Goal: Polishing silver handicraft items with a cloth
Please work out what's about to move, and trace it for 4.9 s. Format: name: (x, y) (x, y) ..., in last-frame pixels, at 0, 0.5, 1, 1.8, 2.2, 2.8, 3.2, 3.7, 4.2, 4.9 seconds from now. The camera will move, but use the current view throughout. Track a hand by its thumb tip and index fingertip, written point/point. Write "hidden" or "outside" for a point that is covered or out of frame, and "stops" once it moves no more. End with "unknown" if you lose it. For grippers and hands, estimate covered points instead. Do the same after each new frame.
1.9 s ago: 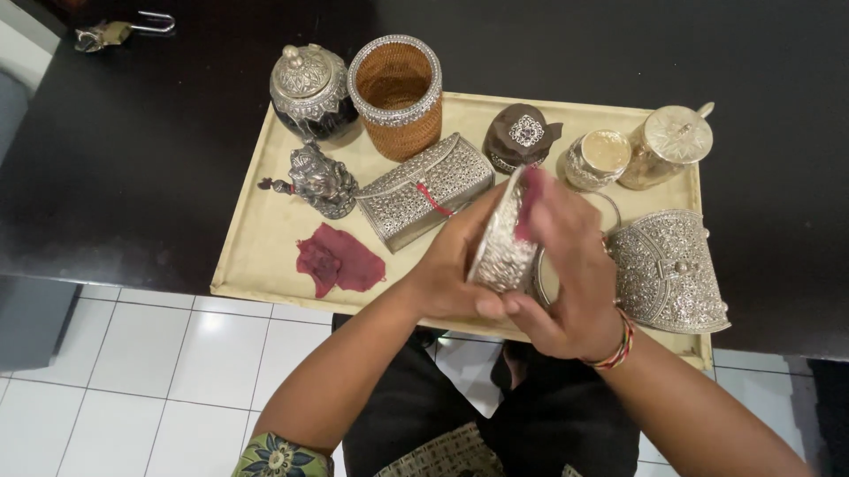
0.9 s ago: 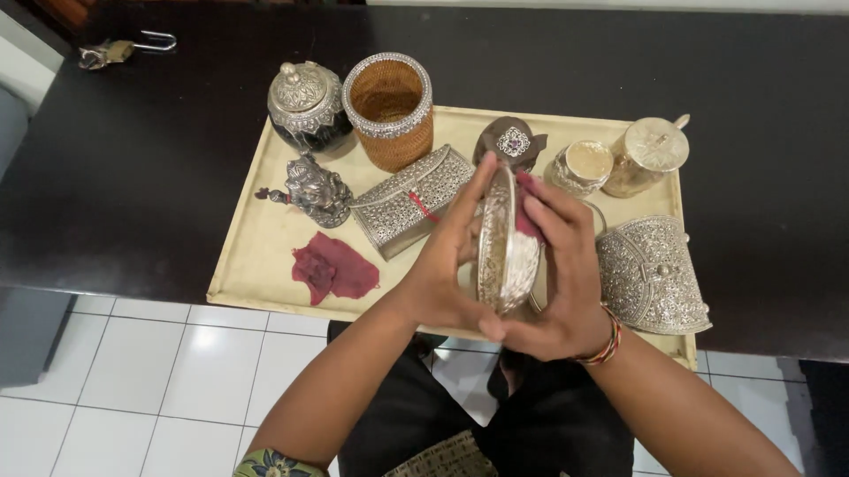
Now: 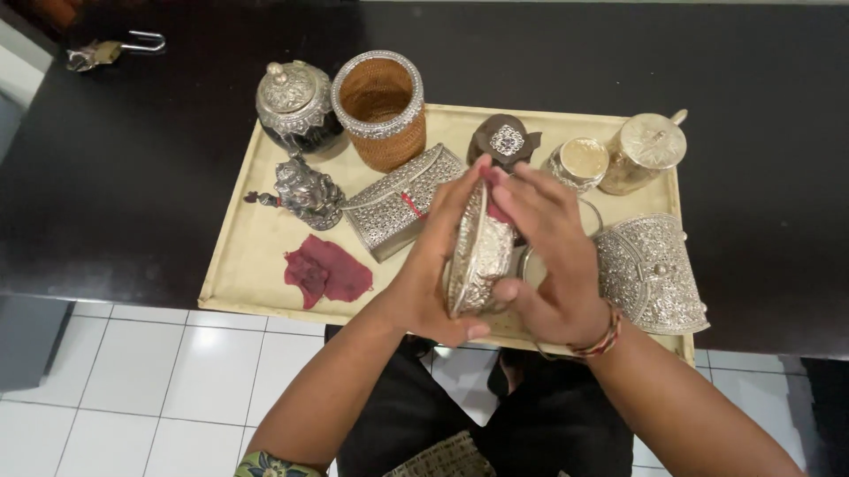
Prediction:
oval embossed silver bowl: (480, 245) (465, 234) (472, 246) (467, 242) (479, 253) (478, 247) (474, 236) (476, 239) (479, 246) (478, 251)
maroon polishing cloth: (497, 196) (481, 230) (491, 177) (489, 230) (497, 230) (501, 229) (482, 257) (468, 268) (497, 206) (494, 216)
left hand: (497, 329)/(477, 167) (475, 317)/(470, 160) (478, 324)/(473, 161) (467, 319)/(472, 162) (489, 333)/(486, 168) (473, 336)/(479, 170) (468, 315)/(476, 161) (489, 258)/(481, 169) (470, 329)/(479, 168) (465, 330)/(477, 169)
right hand: (502, 289)/(501, 196) (484, 355)/(479, 260) (515, 272)/(503, 186) (489, 320)/(483, 234) (492, 323)/(501, 225) (476, 329)/(499, 236) (489, 334)/(479, 253) (478, 390)/(463, 285) (497, 300)/(504, 196) (477, 331)/(493, 208)

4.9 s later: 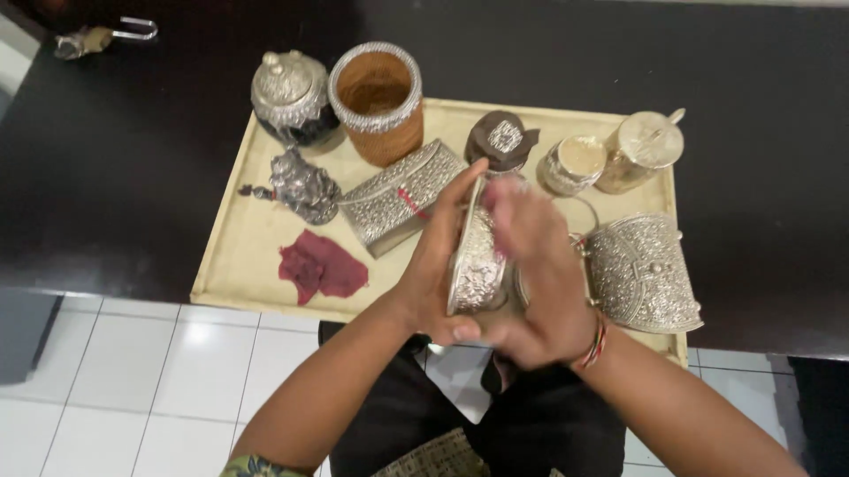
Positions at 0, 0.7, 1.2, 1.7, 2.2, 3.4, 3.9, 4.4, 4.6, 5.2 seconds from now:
oval embossed silver bowl: (479, 249) (503, 228) (488, 220) (484, 226) (494, 233) (470, 200) (483, 213) (531, 237) (521, 238) (504, 231)
maroon polishing cloth: (496, 215) (524, 201) (512, 213) (511, 214) (519, 196) (450, 248) (452, 257) (560, 219) (549, 206) (535, 219)
left hand: (465, 329)/(479, 167) (503, 312)/(504, 149) (473, 299)/(499, 146) (466, 293)/(491, 145) (476, 304)/(504, 154) (470, 166)/(490, 179) (461, 275)/(502, 154) (503, 357)/(518, 162) (538, 312)/(514, 155) (505, 307)/(514, 164)
right hand: (476, 330)/(495, 206) (545, 292)/(535, 191) (507, 299)/(514, 206) (519, 291)/(535, 201) (516, 276)/(512, 188) (460, 338)/(460, 235) (456, 293)/(459, 263) (517, 306)/(557, 197) (543, 297)/(548, 184) (518, 291)/(534, 210)

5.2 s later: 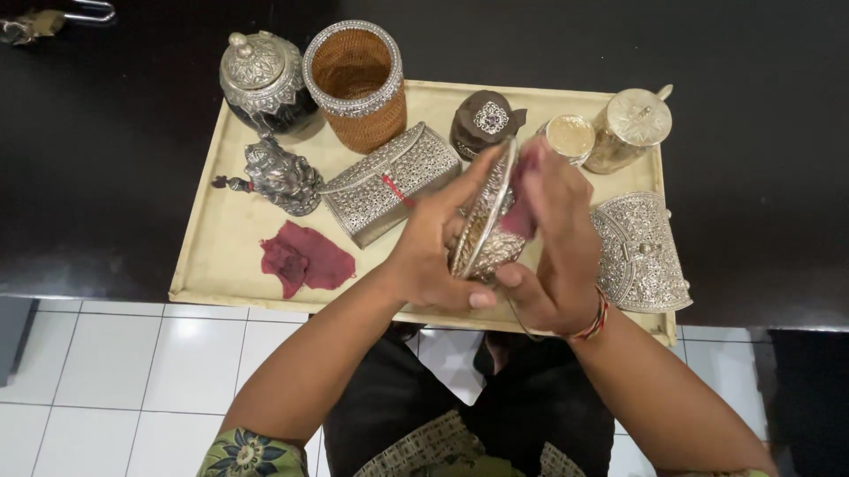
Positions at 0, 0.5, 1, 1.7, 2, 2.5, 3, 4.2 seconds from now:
oval embossed silver bowl: (491, 215) (482, 227) (466, 210) (469, 211) (462, 203) stops
maroon polishing cloth: (523, 201) (496, 194) (451, 257) (468, 212) (448, 235) (455, 229) (452, 223) (438, 246)
left hand: (495, 293)/(500, 144) (473, 258)/(512, 156) (446, 210)/(487, 132) (444, 189)/(488, 176) (435, 179)/(482, 172) (444, 188)/(490, 143) (445, 178)/(468, 201) (442, 173)/(495, 192)
right hand: (507, 276)/(522, 193) (437, 306)/(506, 178) (438, 305)/(458, 224) (447, 290)/(459, 208) (441, 294)/(448, 219) (441, 305)/(450, 222) (451, 291)/(447, 217) (434, 279)/(422, 260)

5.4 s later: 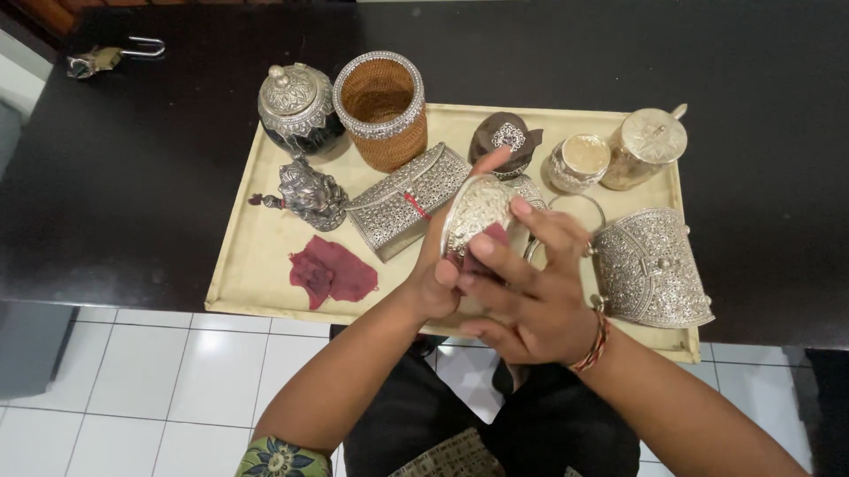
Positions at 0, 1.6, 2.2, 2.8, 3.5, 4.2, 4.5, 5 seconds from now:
oval embossed silver bowl: (479, 223) (448, 283) (460, 300) (468, 326) (435, 324) (426, 311) (438, 314) (459, 297)
maroon polishing cloth: (486, 250) (474, 285) (518, 293) (532, 303) (523, 333) (487, 334) (459, 344) (450, 345)
left hand: (482, 167)/(509, 196) (403, 305)/(452, 216) (396, 294)/(474, 237) (376, 309)/(478, 250) (348, 332)/(444, 254) (346, 319)/(429, 250) (383, 324)/(436, 258) (400, 299)/(492, 307)
right hand: (469, 329)/(455, 283) (452, 380)/(490, 265) (483, 381)/(520, 282) (504, 397)/(539, 292) (480, 426)/(530, 326) (468, 429)/(504, 326) (452, 447)/(460, 360) (444, 470)/(439, 375)

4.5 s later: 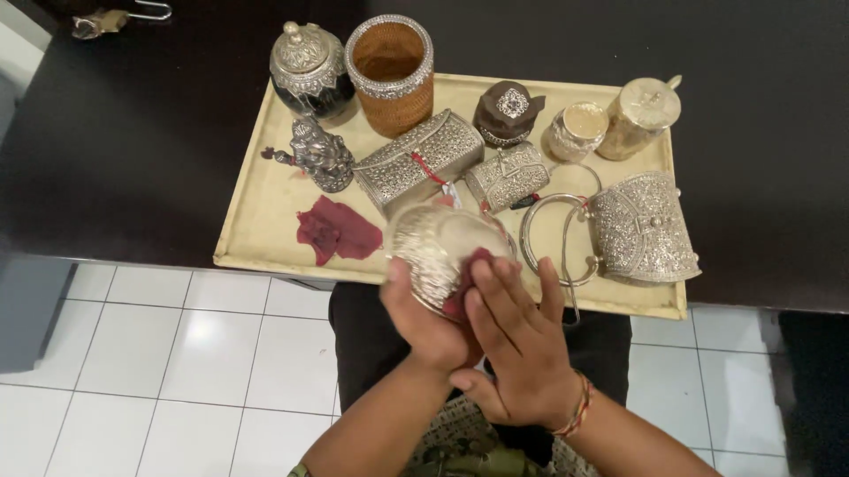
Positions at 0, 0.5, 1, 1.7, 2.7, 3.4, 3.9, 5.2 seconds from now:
oval embossed silver bowl: (447, 258) (466, 248) (457, 261) (445, 244) (487, 296) (443, 271) (453, 275) (518, 294)
maroon polishing cloth: (468, 281) (460, 280) (482, 248) (468, 275) (490, 262) (513, 257) (483, 229) hidden
left hand: (395, 265)/(446, 207) (409, 249)/(497, 257) (403, 248)/(476, 197) (384, 226)/(463, 193) (459, 296)/(501, 230) (356, 255)/(445, 201) (403, 271)/(473, 213) (547, 385)/(507, 220)
right hand: (459, 377)/(470, 294) (453, 394)/(449, 307) (470, 359)/(491, 250) (451, 375)/(467, 300) (510, 349)/(501, 254) (498, 357)/(521, 253) (478, 314)/(493, 223) (538, 311)/(505, 284)

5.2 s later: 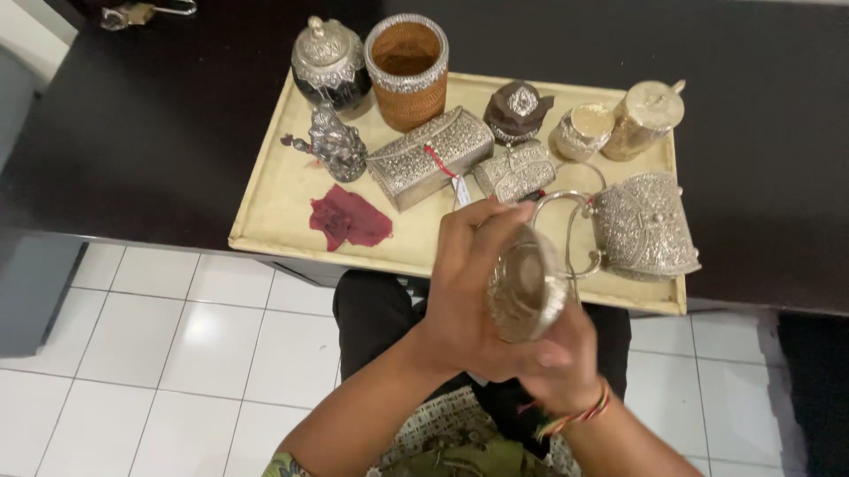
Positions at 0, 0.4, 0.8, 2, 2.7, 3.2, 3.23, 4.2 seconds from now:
oval embossed silver bowl: (525, 282) (498, 256) (461, 229) (449, 240) (451, 237) stops
maroon polishing cloth: hidden (556, 300) (511, 271) (509, 237) (518, 241) (585, 200) (605, 181) hidden
left hand: (555, 358)/(520, 207) (554, 315)/(510, 188) (498, 283)/(462, 168) (484, 285)/(457, 204) (490, 273)/(465, 200) (487, 275)/(449, 189) (472, 268)/(439, 184) (392, 237)/(371, 191)
right hand: (543, 303)/(511, 279) (556, 260)/(528, 269) (500, 244)/(490, 238) (518, 254)/(517, 238) (532, 247)/(525, 242) (598, 197)/(567, 188) (616, 173)/(587, 171) (675, 95)/(670, 93)

